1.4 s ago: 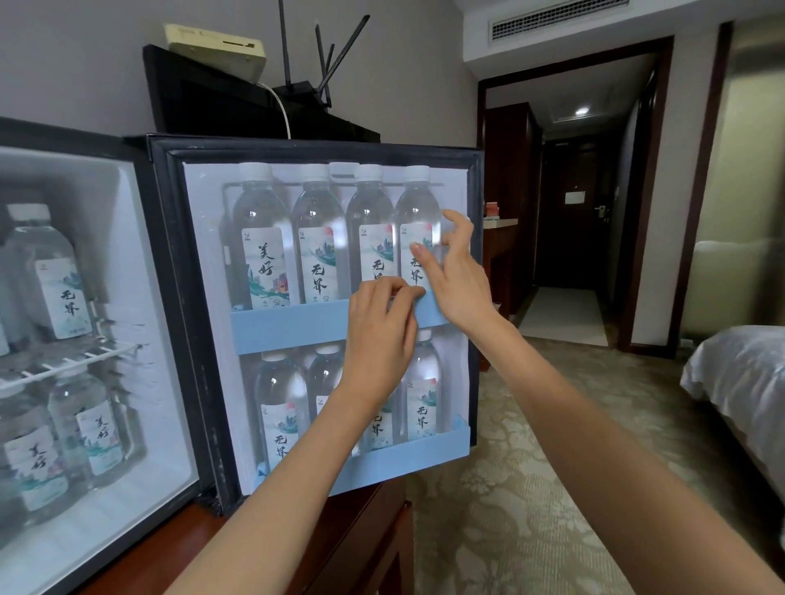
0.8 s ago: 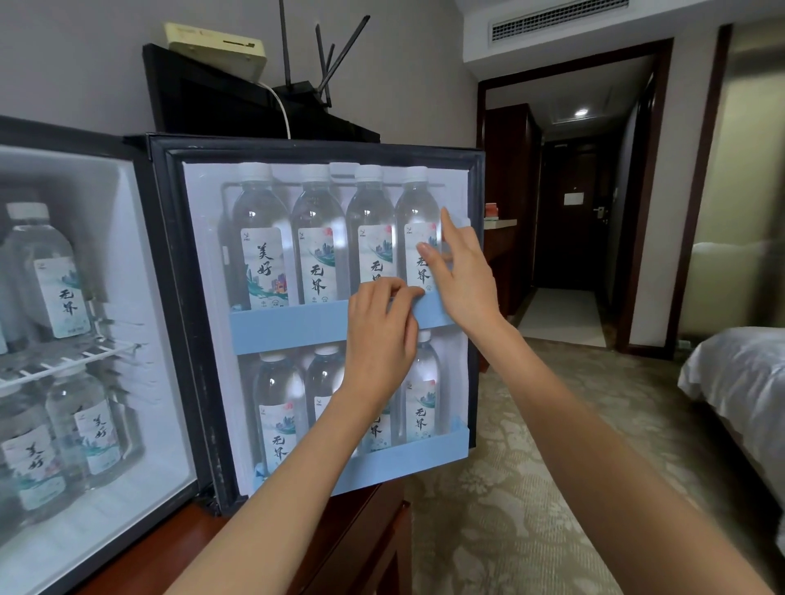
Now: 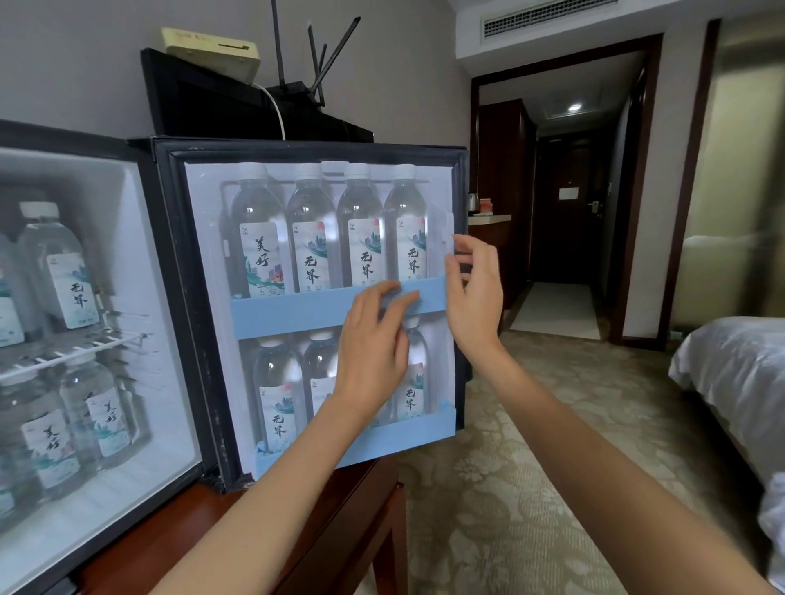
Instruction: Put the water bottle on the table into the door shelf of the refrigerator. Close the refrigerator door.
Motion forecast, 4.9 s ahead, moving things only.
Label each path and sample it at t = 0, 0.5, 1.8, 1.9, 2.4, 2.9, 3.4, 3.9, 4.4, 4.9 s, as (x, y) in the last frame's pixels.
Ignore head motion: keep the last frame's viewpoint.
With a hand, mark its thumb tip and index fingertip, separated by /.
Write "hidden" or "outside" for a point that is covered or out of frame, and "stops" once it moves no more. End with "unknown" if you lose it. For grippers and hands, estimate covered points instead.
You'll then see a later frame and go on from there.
gray mini refrigerator door: (325, 307) (322, 308) (333, 321) (333, 329) (277, 422) outside outside outside outside outside
left hand: (393, 325)/(408, 295) (459, 386)/(444, 337) (469, 428)/(446, 375) (465, 441)/(444, 389) (350, 578)/(333, 514) outside outside outside outside outside
right hand: (454, 254)/(458, 236) (470, 315)/(478, 308) (489, 364)/(491, 349) (493, 380)/(496, 359) (464, 493)/(472, 447) outside outside outside outside outside

